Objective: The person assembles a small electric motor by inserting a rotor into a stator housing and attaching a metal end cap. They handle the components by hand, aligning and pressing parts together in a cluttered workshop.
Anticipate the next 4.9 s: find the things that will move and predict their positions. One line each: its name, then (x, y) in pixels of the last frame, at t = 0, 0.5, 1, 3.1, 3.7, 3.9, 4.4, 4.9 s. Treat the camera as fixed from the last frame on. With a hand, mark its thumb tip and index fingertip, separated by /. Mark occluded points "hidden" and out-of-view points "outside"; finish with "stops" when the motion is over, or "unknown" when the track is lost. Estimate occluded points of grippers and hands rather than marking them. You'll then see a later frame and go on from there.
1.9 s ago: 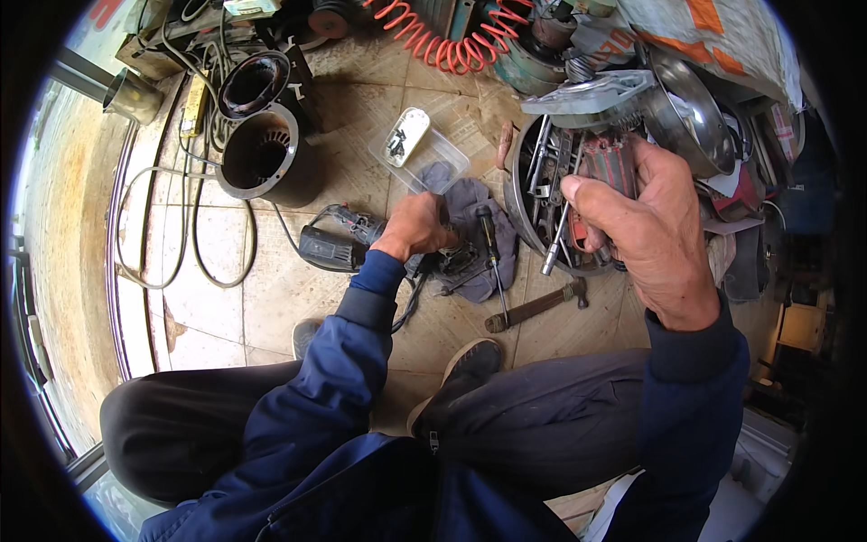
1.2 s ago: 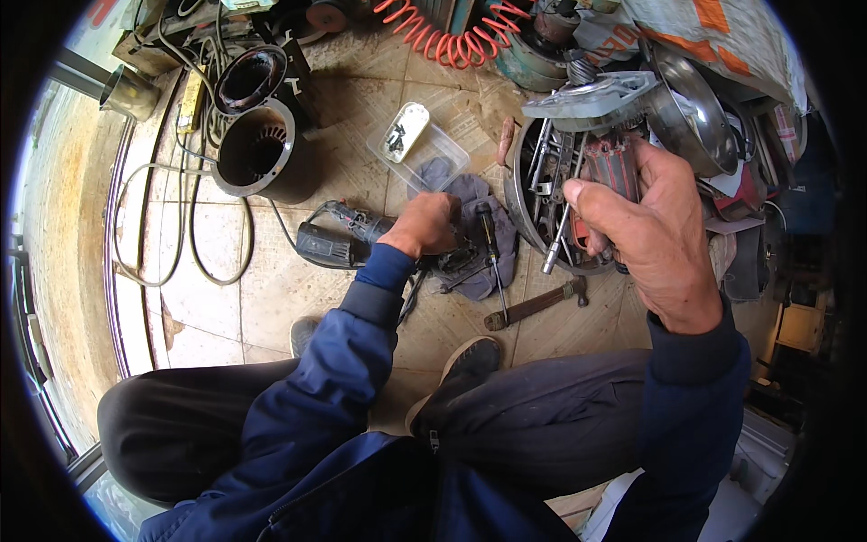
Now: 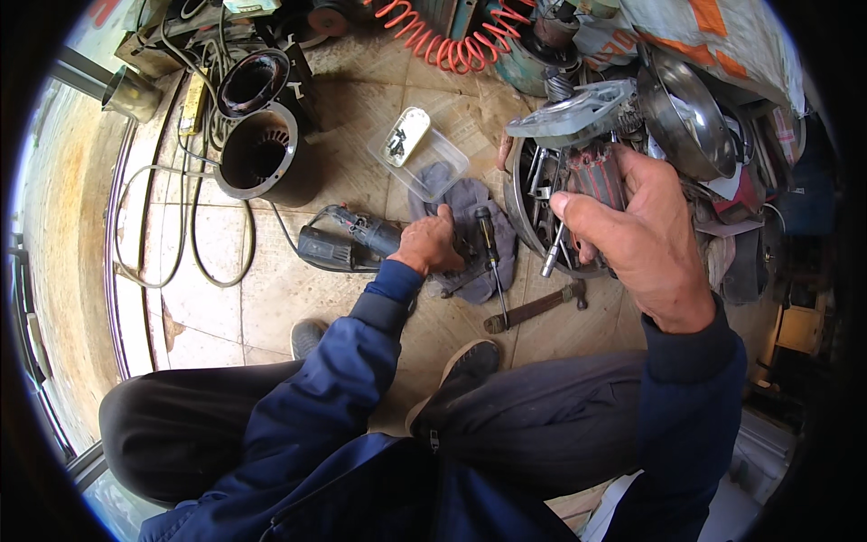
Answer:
motor rotor with metal end cap: (591, 156) (596, 170) (588, 165) (577, 164) (545, 143) (558, 145) (574, 145) (532, 86)
clear plastic parts container: (419, 157) (419, 157) (419, 157) (409, 125) outside outside outside outside
dark metal gear housing: (457, 247) (452, 170) (437, 182) (412, 137) outside outside outside hidden
left hand: (460, 264)/(439, 222) (455, 189)/(431, 149) (448, 189)/(427, 158) (391, 155)/(394, 159) (272, 10)/(275, 23) (250, 14)/(252, 6) outside outside
right hand: (563, 198)/(565, 189) (572, 209)/(576, 199) (566, 204)/(567, 193) (558, 199)/(561, 188) (525, 181)/(526, 164) (538, 178)/(552, 178) (551, 179)/(562, 171) (502, 116)/(513, 124)

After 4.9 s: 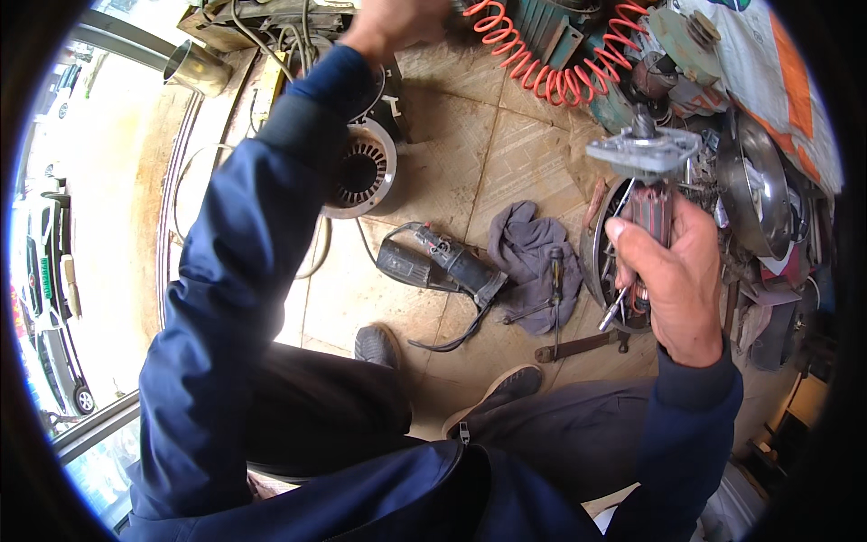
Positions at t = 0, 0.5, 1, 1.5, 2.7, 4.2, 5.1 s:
motor rotor with metal end cap: (648, 196) (706, 239) (709, 242) (704, 227) (715, 264) (696, 259) (718, 260)
black stator housing with wired handle: (469, 271) (469, 271) (476, 274) (509, 240) (573, 283) (570, 256) (570, 268)
left hand: outside (442, 270)/(470, 250) (460, 277)/(485, 259) (490, 205)/(515, 209) (582, 323)/(589, 248) (589, 305)/(584, 244) (579, 311)/(578, 245)
right hand: (616, 224)/(621, 225) (673, 264)/(674, 273) (674, 268)/(672, 279) (670, 258)/(677, 276) (673, 270)/(682, 276) (658, 273)/(664, 273) (685, 261)/(688, 265)

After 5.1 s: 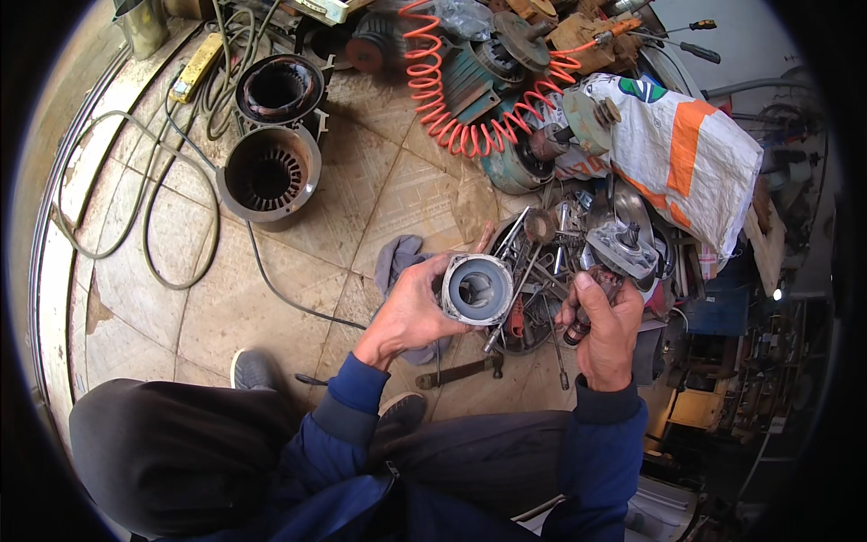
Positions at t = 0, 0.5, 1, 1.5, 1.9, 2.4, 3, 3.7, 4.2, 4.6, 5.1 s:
motor rotor with metal end cap: (607, 275) (611, 276) (610, 277) (606, 276) (568, 275) (522, 316) (508, 308) (503, 308) (541, 279) (544, 275) (503, 281)
black stator housing with wired handle: (475, 289) (484, 302) (475, 294) (449, 287) (454, 282) (453, 281) (453, 287) (445, 287) (448, 282) (453, 285) (458, 289)
left hand: (482, 326)/(479, 270) (487, 329)/(495, 268) (475, 327)/(481, 264) (462, 327)/(464, 272) (464, 323)/(462, 269) (451, 300)/(465, 248) (446, 305)/(469, 256) (451, 308)/(460, 260) (446, 312)/(446, 253) (456, 319)/(459, 263) (471, 324)/(470, 277)
right hand: (581, 276)/(581, 282) (585, 274)/(584, 279) (585, 277)/(586, 280) (582, 277)/(580, 281) (542, 295)/(545, 285) (522, 333)/(537, 309) (522, 329)/(530, 313) (526, 319)/(531, 316) (522, 299)/(534, 274) (532, 288)/(539, 248) (487, 298)/(504, 254)

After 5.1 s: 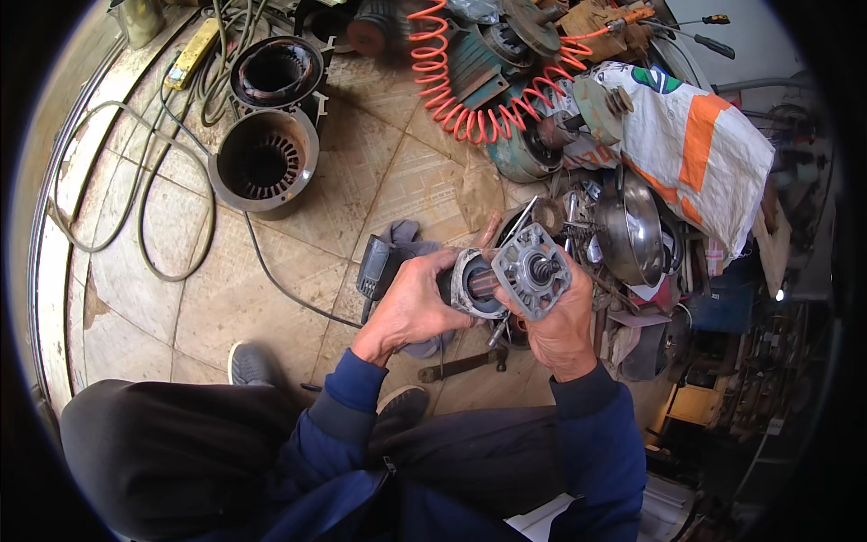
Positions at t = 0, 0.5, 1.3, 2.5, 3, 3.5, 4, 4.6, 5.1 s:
motor rotor with metal end cap: (512, 275) (513, 274) (501, 284) (497, 285) (494, 284) (482, 287) stops
black stator housing with wired handle: (463, 282) (465, 280) (464, 285) (460, 283) (455, 282) (444, 282) (437, 283) stops
left hand: (476, 319)/(476, 270) (476, 318)/(472, 258) (469, 313)/(477, 255) (474, 314)/(476, 255) (471, 308)/(478, 248) (467, 320)/(472, 256) stops
right hand: (494, 293)/(513, 247) (497, 286)/(542, 226) (499, 324)/(521, 259) (490, 322)/(519, 255) (487, 320)/(514, 259) (479, 322)/(507, 255) (479, 324)/(504, 258) (481, 325)/(503, 259) (477, 328)/(497, 262)

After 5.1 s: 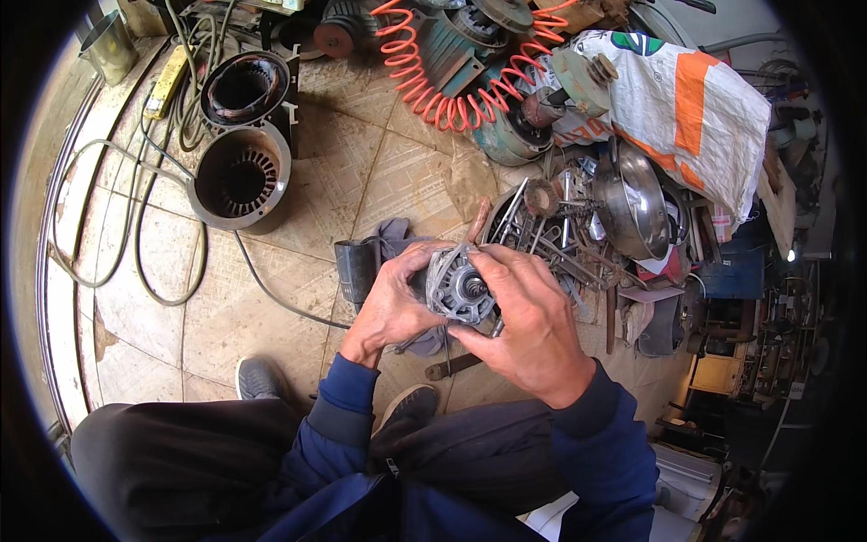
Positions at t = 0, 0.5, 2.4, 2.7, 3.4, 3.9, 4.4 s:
motor rotor with metal end cap: (466, 286) (467, 284) (553, 255) (573, 247) (569, 243) (568, 244) (559, 245)
black stator housing with wired handle: (427, 282) (427, 282) (443, 281) (446, 287) (455, 301) (455, 299) (444, 290)
left hand: (462, 318)/(460, 251) (463, 316)/(460, 252) (451, 324)/(456, 255) (449, 325)/(457, 260) (450, 335)/(472, 275) (440, 333)/(471, 270) (441, 321)/(452, 268)
right hand: (469, 324)/(480, 253) (466, 319)/(481, 244) (600, 287)/(627, 216) (637, 257)/(643, 213) (624, 255)/(641, 211) (621, 257)/(638, 208) (616, 254)/(628, 208)

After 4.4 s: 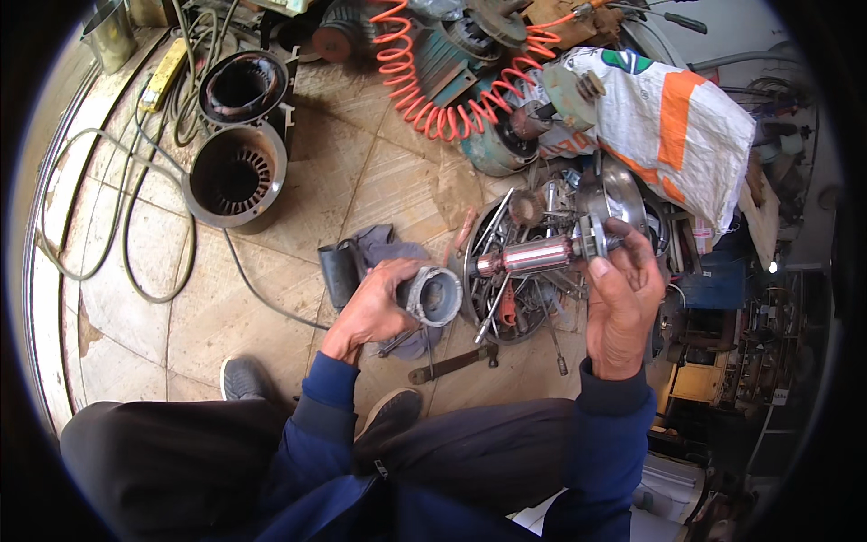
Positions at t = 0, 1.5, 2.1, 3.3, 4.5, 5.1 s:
motor rotor with metal end cap: (545, 253) (542, 261) (483, 263) (464, 262) stops
black stator housing with wired handle: (431, 295) (414, 308) (378, 315) stops
left hand: (428, 325)/(440, 274) (426, 328)/(435, 300) (495, 282)/(487, 241) (432, 259)/(463, 245) (428, 261)/(455, 251) (439, 263)/(463, 252)
right hand: (599, 263)/(611, 221) (609, 255)/(596, 243) (551, 251)/(536, 237) (483, 306)/(519, 236) stops

